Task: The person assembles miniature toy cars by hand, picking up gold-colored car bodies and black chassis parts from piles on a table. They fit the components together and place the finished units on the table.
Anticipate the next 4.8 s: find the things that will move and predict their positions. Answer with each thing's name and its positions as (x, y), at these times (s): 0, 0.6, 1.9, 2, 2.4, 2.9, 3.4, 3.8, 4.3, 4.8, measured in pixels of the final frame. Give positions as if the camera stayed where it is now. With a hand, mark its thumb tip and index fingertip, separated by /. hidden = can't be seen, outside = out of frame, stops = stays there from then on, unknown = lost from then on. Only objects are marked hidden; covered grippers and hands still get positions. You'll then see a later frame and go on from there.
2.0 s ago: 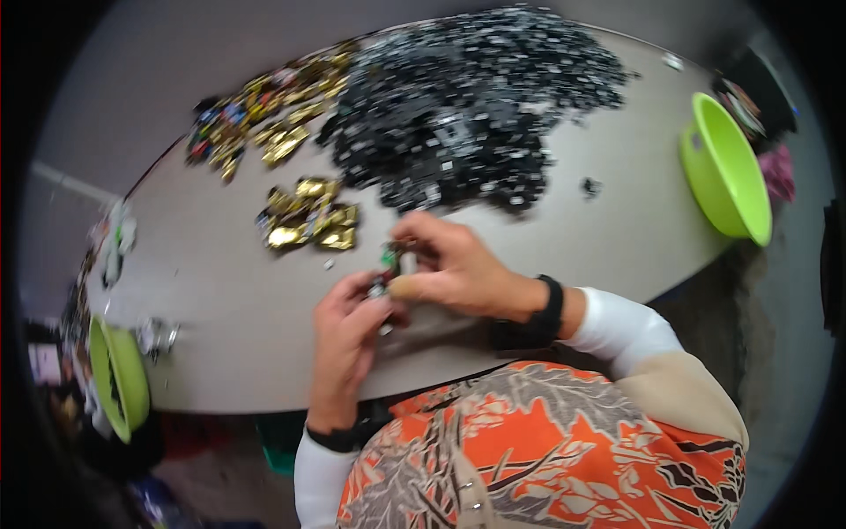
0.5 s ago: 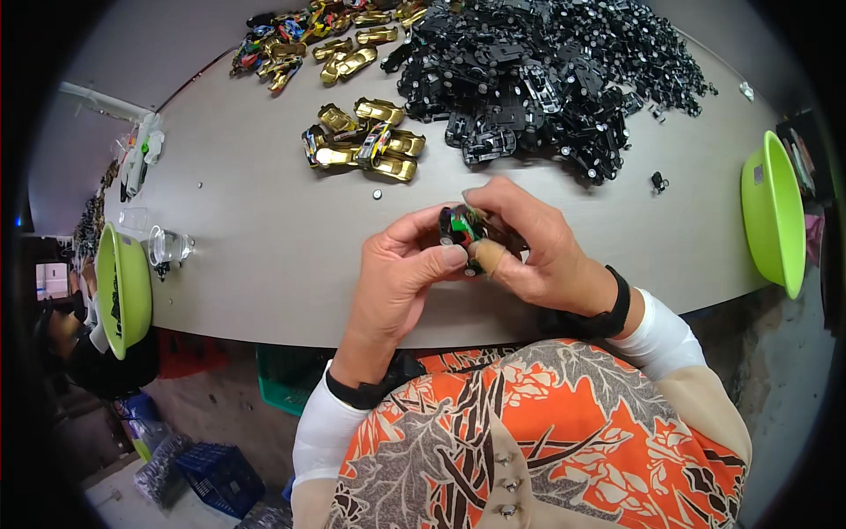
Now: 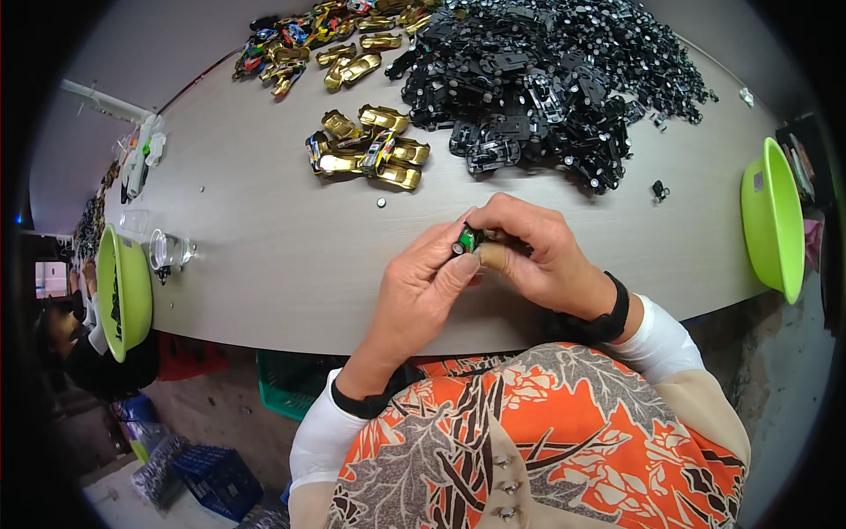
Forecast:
gold car body with green trim: (473, 239) (470, 264) (465, 292) (458, 296) (377, 370) hidden hidden hidden hidden hidden
black car chassis: (463, 243) (453, 274) (452, 303) (449, 306) (371, 377) hidden hidden hidden hidden hidden
black car chassis: hidden hidden hidden hidden hidden hidden (483, 178) (394, 247) (415, 223) (418, 228)
gold car body with blue end: (378, 152) (378, 152) (378, 152) (378, 152) (378, 152) (378, 152) (378, 152) (399, 154) (465, 177) (467, 227)
gold car body: (408, 151) (408, 151) (408, 151) (408, 151) (408, 151) (408, 151) (408, 151) (405, 166) (433, 198) (433, 198)
gold car body: (399, 175) (399, 175) (399, 175) (399, 175) (399, 175) (399, 175) (399, 175) (396, 181) (454, 240) (454, 240)
left hand: (478, 266)/(476, 218) (471, 295)/(464, 265) (462, 315)/(462, 307) (456, 321)/(447, 315) (380, 385)/(382, 366) (398, 274)/(393, 249) (466, 200)/(461, 181) (384, 244)/(388, 222) (444, 226)/(431, 190) (443, 231)/(447, 206)
right hand: (480, 253)/(472, 227) (483, 272)/(477, 263) (471, 302)/(471, 284) (466, 303)/(460, 286) (469, 246)/(458, 224) (480, 198)/(462, 193) (521, 139)/(504, 133) (426, 164)/(415, 146) (509, 190)/(477, 153) (499, 242)/(481, 193)

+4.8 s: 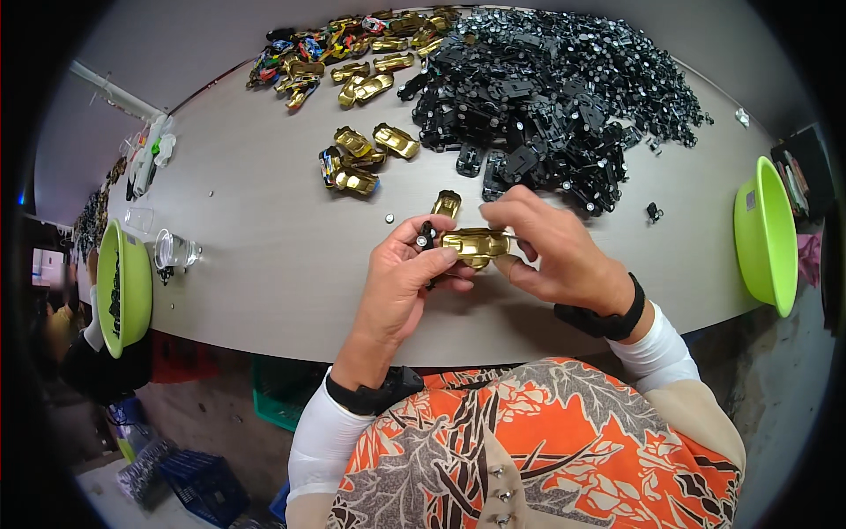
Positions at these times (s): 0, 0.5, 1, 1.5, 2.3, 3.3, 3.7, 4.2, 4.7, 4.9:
black car chassis: (426, 243) (453, 255) (463, 257) (450, 262) (457, 263) (455, 292) (448, 294) (404, 200) (426, 215) (423, 230)
gold car body with blue end: (473, 243) (494, 233) (478, 254) (493, 256) (477, 261) (470, 278) (445, 258) (417, 235) (359, 314) (341, 339)
left hand: (450, 247)/(454, 223) (472, 244)/(481, 227) (469, 259)/(473, 223) (446, 267)/(454, 223) (467, 279)/(462, 229) (471, 307)/(471, 277) (464, 300)/(462, 279) (398, 191)/(398, 169) (434, 223)/(431, 204) (436, 241)/(433, 222)
right hand: (502, 259)/(487, 212) (492, 254)/(494, 225) (480, 273)/(466, 239) (510, 251)/(485, 223) (485, 282)/(478, 241) (489, 280)/(478, 263) (471, 284)/(467, 278) (458, 215)/(439, 198) (457, 195)/(451, 184) (451, 225)/(446, 210)

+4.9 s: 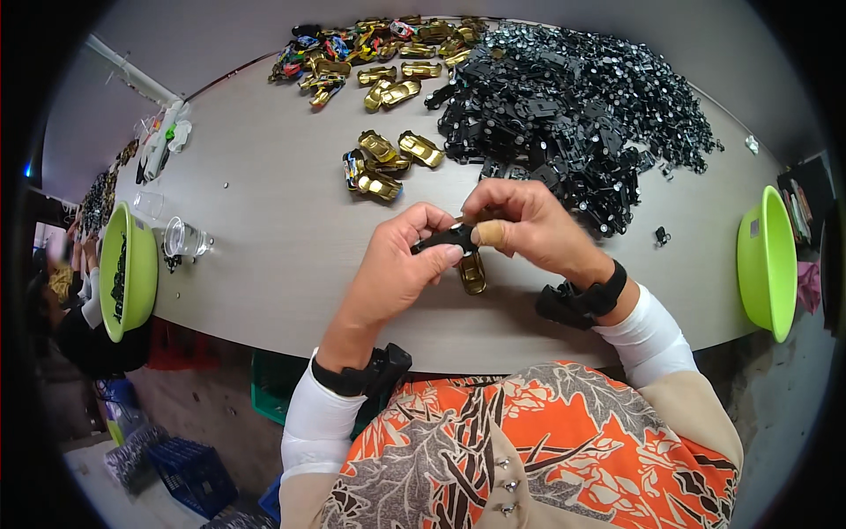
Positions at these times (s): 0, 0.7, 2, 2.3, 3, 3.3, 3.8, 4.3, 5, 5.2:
black car chassis: (446, 241) (296, 392) hidden hidden hidden hidden hidden hidden hidden hidden
gold car body with blue end: (360, 336) (306, 398) hidden hidden hidden hidden hidden hidden hidden hidden
gold car body: (467, 229) (467, 229) (425, 190) (422, 189) (455, 195) (452, 193) (488, 156) (480, 169) (484, 187) (502, 163)
black car chassis: (518, 193) (518, 193) (518, 193) (478, 245) (455, 171) (455, 164) (447, 187) (449, 183) (470, 194) (466, 189)
left hand: (457, 252)/(455, 233) (311, 400)/(305, 382) (428, 190)/(430, 173) (430, 187)/(436, 169) (453, 177)/(456, 157) (436, 162)/(440, 158) (451, 179)/(449, 176) (460, 178)/(462, 168) (467, 196)/(469, 162) (458, 189)/(460, 154)
right hand: (473, 237)/(469, 222) (504, 197)/(495, 192) (520, 182)/(516, 180) (500, 237)/(493, 230) (471, 180)/(482, 178) (455, 210)/(468, 193) (501, 166)/(503, 161) (476, 194)/(489, 177) (486, 203)/(479, 184) (498, 181)/(497, 159)

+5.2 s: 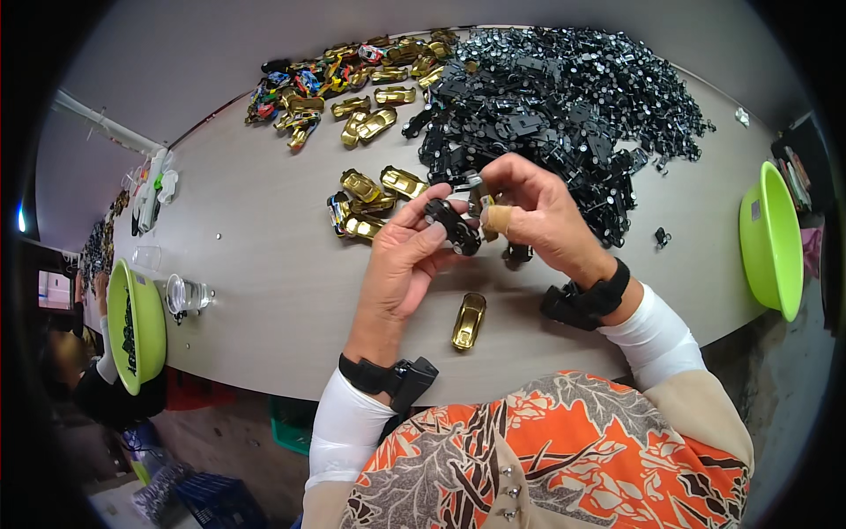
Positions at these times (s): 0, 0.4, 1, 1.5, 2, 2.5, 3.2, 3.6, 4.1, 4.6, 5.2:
gold car body: (482, 206) (475, 209) (471, 223) (477, 230) (469, 248) (477, 245) (460, 249) (454, 231) (461, 258) (385, 296) (439, 287)
black car chassis: (452, 226) (448, 221) (455, 226) (466, 230) (457, 251) (458, 250) (444, 233) (436, 234) (455, 257) (374, 296) (432, 302)
left hand: (444, 227)/(443, 186) (440, 227)/(436, 181) (458, 241)/(456, 197) (465, 241)/(471, 210) (469, 254)/(465, 222) (475, 264)/(469, 231) (456, 233)/(437, 213) (451, 226)/(443, 202) (473, 272)/(467, 255) (381, 308)/(379, 290) (444, 306)/(440, 290)
right hand: (484, 216)/(480, 190) (480, 226)/(479, 198) (478, 244)/(467, 209) (474, 242)/(473, 218) (488, 269)/(491, 260) (485, 249)/(482, 242) (479, 245)/(480, 242) (471, 254)/(482, 250) (479, 252)/(475, 242) (487, 258)/(485, 247) (465, 288)/(454, 286)

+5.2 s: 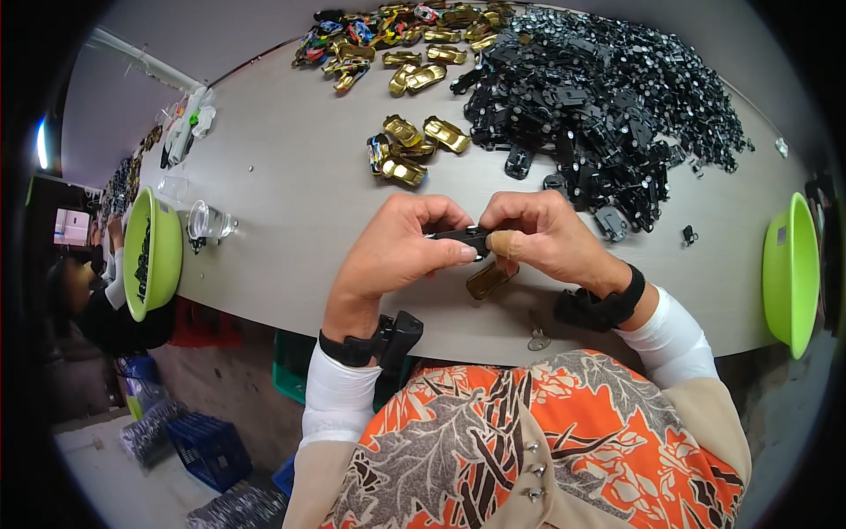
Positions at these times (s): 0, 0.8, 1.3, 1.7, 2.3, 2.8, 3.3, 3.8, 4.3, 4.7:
gold car body: (468, 235) (399, 244) hidden hidden hidden hidden hidden hidden hidden hidden
gold car body: (492, 276) (492, 276) (500, 259) (502, 189) (587, 157) (547, 179) (539, 167) (559, 168) (558, 154) (548, 160)
black car chassis: (461, 242) (390, 241) (334, 255) stops
black car chassis: hidden hidden hidden hidden (557, 226) (513, 178) (503, 187) (508, 171) stops
left hand: (471, 253)/(468, 238) (399, 256)/(399, 236) (489, 276)/(496, 245) (493, 193)/(503, 170) (534, 232)/(566, 209) (504, 166)/(513, 153) (495, 160)/(504, 155) (521, 195)/(519, 148) (503, 181)/(500, 138) (505, 181)/(502, 145)
right hand: (493, 240)/(483, 237) (513, 223)/(513, 223) (545, 204)/(549, 191) (505, 208)/(508, 180) (603, 170)/(566, 114) (540, 202)/(530, 150) (540, 198)/(531, 150) (571, 181)/(543, 137) (553, 177)/(552, 122) (546, 191)/(547, 137)

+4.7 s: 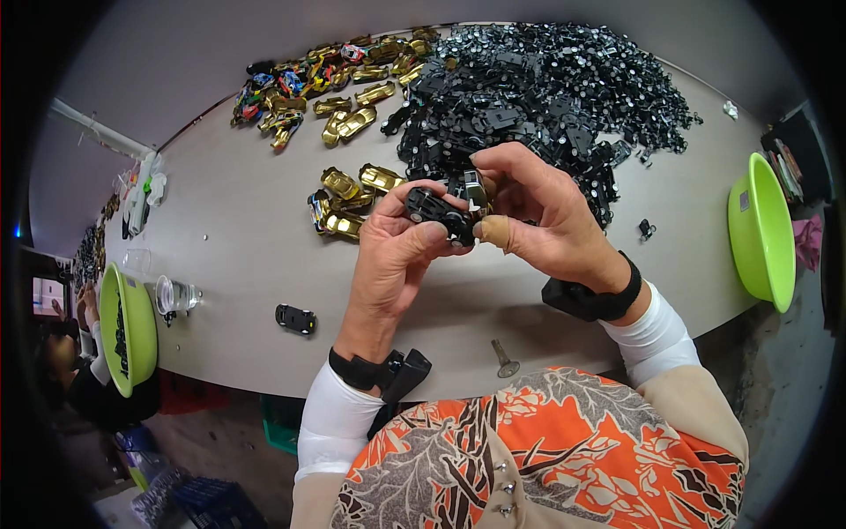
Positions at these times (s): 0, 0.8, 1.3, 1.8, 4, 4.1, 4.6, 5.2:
gold car body: (477, 201) (464, 220) (470, 217) (462, 233) (461, 256) (460, 257) (334, 256) hidden
black car chassis: (440, 216) (450, 222) (459, 227) (450, 247) (442, 260) (442, 261) (326, 258) (251, 280)
left hand: (441, 226)/(436, 186) (465, 244)/(462, 191) (462, 235)/(466, 192) (474, 263)/(470, 238) (458, 267)/(457, 262) (459, 267)/(458, 264) (338, 268)/(336, 240) (351, 250)/(354, 223)
right hand: (484, 228)/(476, 173) (471, 250)/(455, 208) (474, 228)/(466, 203) (477, 238)/(479, 234) (471, 251)/(468, 254) (471, 252)/(468, 254) (471, 236)/(471, 227) (480, 245)/(472, 235)

